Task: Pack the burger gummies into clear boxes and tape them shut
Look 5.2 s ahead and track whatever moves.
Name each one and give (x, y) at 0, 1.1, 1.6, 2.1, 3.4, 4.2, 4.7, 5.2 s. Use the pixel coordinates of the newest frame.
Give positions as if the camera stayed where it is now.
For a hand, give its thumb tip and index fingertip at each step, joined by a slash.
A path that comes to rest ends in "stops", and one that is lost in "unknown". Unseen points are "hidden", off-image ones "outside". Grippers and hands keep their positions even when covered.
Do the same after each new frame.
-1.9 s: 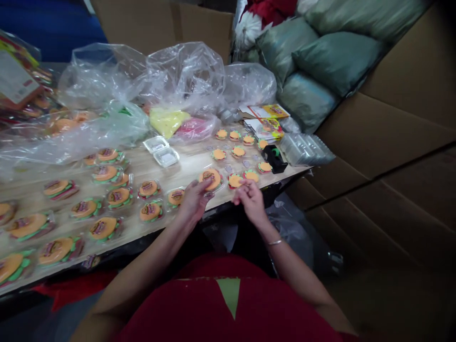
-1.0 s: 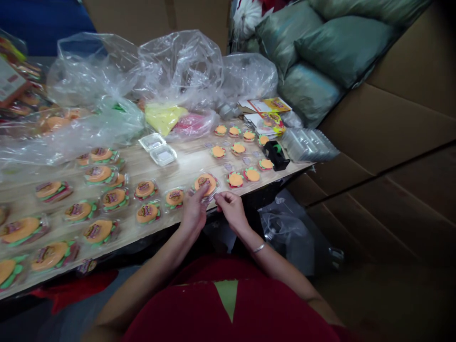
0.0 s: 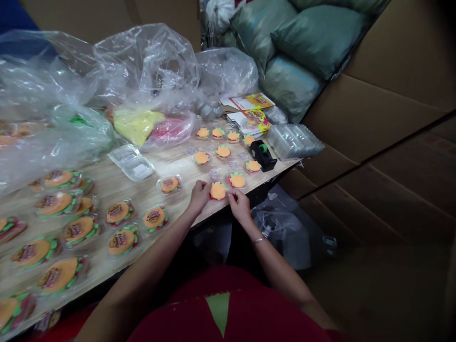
burger gummy in clear box: (218, 191) (192, 239) (189, 235) (192, 236) (196, 229) (194, 249) (194, 267) (200, 277)
left hand: (211, 184)/(209, 187) (190, 219)/(193, 215) (166, 209)/(189, 208) (182, 212)/(190, 210) (179, 221)/(189, 207) (187, 234)/(195, 227) (195, 244)/(199, 245) (193, 258)/(196, 259)
right hand: (229, 195)/(227, 197) (201, 271)/(196, 224) (195, 259)/(209, 217) (192, 264)/(192, 215) (208, 237)/(206, 217) (210, 236)/(210, 235) (204, 246)/(207, 251) (211, 252)/(216, 257)

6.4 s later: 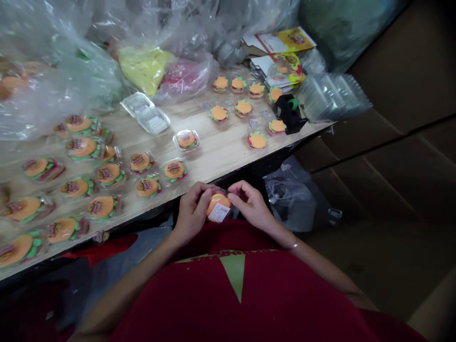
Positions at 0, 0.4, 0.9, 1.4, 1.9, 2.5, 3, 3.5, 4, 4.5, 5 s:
burger gummy in clear box: (218, 206) (225, 210) (233, 211) (230, 226) (230, 238) (226, 235) (222, 230) (220, 218) (223, 195) (232, 200) (235, 174)
left hand: (214, 192)/(219, 193) (227, 231)/(235, 237) (229, 234)/(239, 227) (222, 210)/(221, 215) (222, 227)/(221, 231) (218, 226)/(218, 229) (214, 223)/(215, 225) (210, 206)/(207, 211) (220, 180)/(214, 186) (232, 182)/(234, 189) (242, 157)/(239, 165)
right hand: (227, 194)/(228, 194) (234, 194)/(237, 204) (243, 204)/(244, 209) (242, 213)/(243, 218) (230, 228)/(233, 231) (224, 224)/(225, 227) (218, 218)/(221, 222) (228, 204)/(230, 207) (235, 196)/(237, 197) (243, 194)/(242, 195) (306, 114)/(300, 116)

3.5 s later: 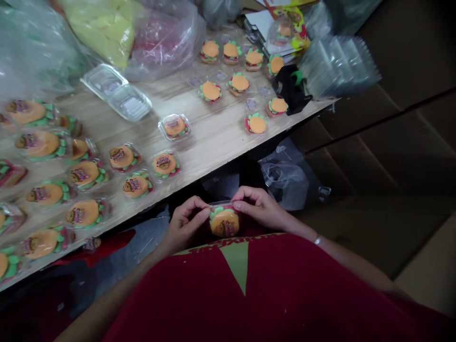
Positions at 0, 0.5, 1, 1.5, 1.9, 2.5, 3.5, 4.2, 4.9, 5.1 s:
burger gummy in clear box: (224, 221) (220, 195) (226, 200) (223, 175) (224, 172) (236, 153) (228, 164) (193, 148) stops
burger gummy in clear box: (256, 124) (256, 124) (256, 124) (256, 124) (256, 124) (256, 124) (256, 124) (256, 124) (251, 126) (238, 149)
left hand: (211, 209)/(209, 214) (221, 178)/(213, 184) (235, 179)/(237, 185) (245, 150)/(241, 159) (244, 146)/(240, 155) (248, 123)/(246, 134) (242, 134)/(240, 147) (226, 126)/(219, 126) (245, 118)/(242, 120) (234, 148)/(231, 136)
right hand: (232, 204)/(234, 207) (238, 194)/(240, 194) (247, 191)/(245, 192) (312, 92)/(305, 94) (306, 85)/(306, 92) (305, 100)/(305, 107) (249, 137)/(251, 141) (275, 122)/(272, 124) (264, 131)/(260, 134) (257, 146)/(254, 134)

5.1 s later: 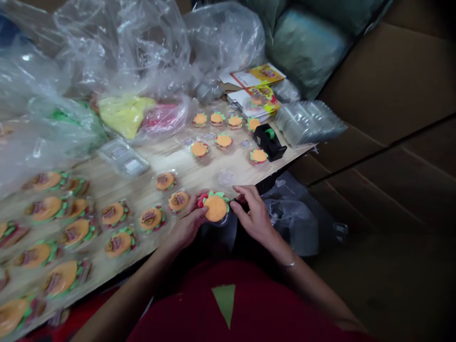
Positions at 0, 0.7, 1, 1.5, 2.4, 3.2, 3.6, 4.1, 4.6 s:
burger gummy in clear box: (214, 207) (193, 271) (188, 272) (187, 274) (186, 276) (191, 261) (193, 283) (195, 279) (196, 267)
left hand: (210, 207)/(209, 193) (186, 260)/(197, 244) (186, 255)/(196, 247) (186, 251)/(196, 246) (186, 257)/(192, 250) (175, 263)/(194, 249) (184, 271)/(193, 259) (181, 274)/(193, 262) (192, 294)/(207, 289)
right hand: (231, 204)/(229, 192) (195, 276)/(192, 252) (193, 277)/(197, 275) (188, 276)/(183, 265) (206, 264)/(200, 243) (197, 274)/(190, 248) (202, 280)/(195, 261) (207, 258)/(206, 255) (206, 256)/(207, 258)

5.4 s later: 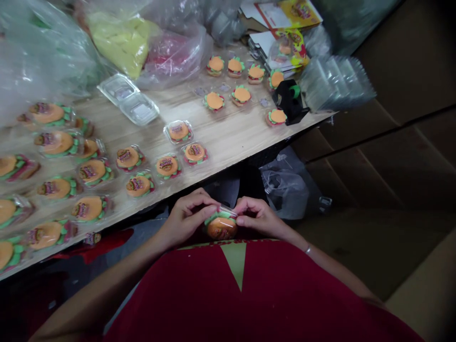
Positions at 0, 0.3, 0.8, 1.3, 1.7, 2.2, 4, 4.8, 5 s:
burger gummy in clear box: (221, 224) (221, 230) (227, 230) (231, 231) (236, 223) (244, 239) (223, 185) (225, 166) (230, 167)
left hand: (217, 206)/(223, 209) (220, 216)/(224, 219) (225, 212)/(227, 215) (234, 215)/(233, 220) (225, 223)/(223, 217) (234, 236)/(237, 232) (217, 169)/(216, 179) (234, 153)/(227, 150) (240, 152)/(234, 146)
right hand: (235, 221)/(233, 217) (227, 221)/(228, 222) (231, 214)/(234, 217) (239, 225)/(237, 218) (251, 213)/(244, 209) (241, 232)/(242, 233) (234, 199)/(235, 210) (290, 127)/(284, 130) (313, 99)/(310, 104)

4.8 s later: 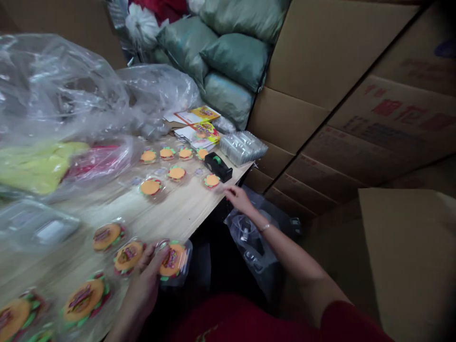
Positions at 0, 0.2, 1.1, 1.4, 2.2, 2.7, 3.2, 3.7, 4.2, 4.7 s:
burger gummy in clear box: (173, 260) (179, 257) (184, 240) (182, 237) (167, 238) (166, 224) (156, 222) stops
burger gummy in clear box: (212, 181) (212, 181) (212, 181) (212, 181) (212, 181) (212, 181) (209, 184) (191, 226) (183, 272) (182, 326)
left hand: (172, 249)/(169, 243) (179, 244)/(176, 234) (184, 222)/(183, 220) (177, 220)/(177, 218) (158, 227)/(157, 226) (171, 212)/(165, 215) (204, 175)/(200, 180) (186, 209)/(187, 212) (172, 251)/(173, 256) (172, 309)/(183, 289)
right hand: (223, 194)/(220, 197) (232, 167)/(232, 170) (230, 174)/(233, 179) (223, 186)/(226, 190) (189, 235)/(191, 238) (208, 199)/(206, 198) (218, 183)/(217, 182) (201, 217)/(203, 206) (194, 227)/(187, 222) (188, 265)/(184, 252)

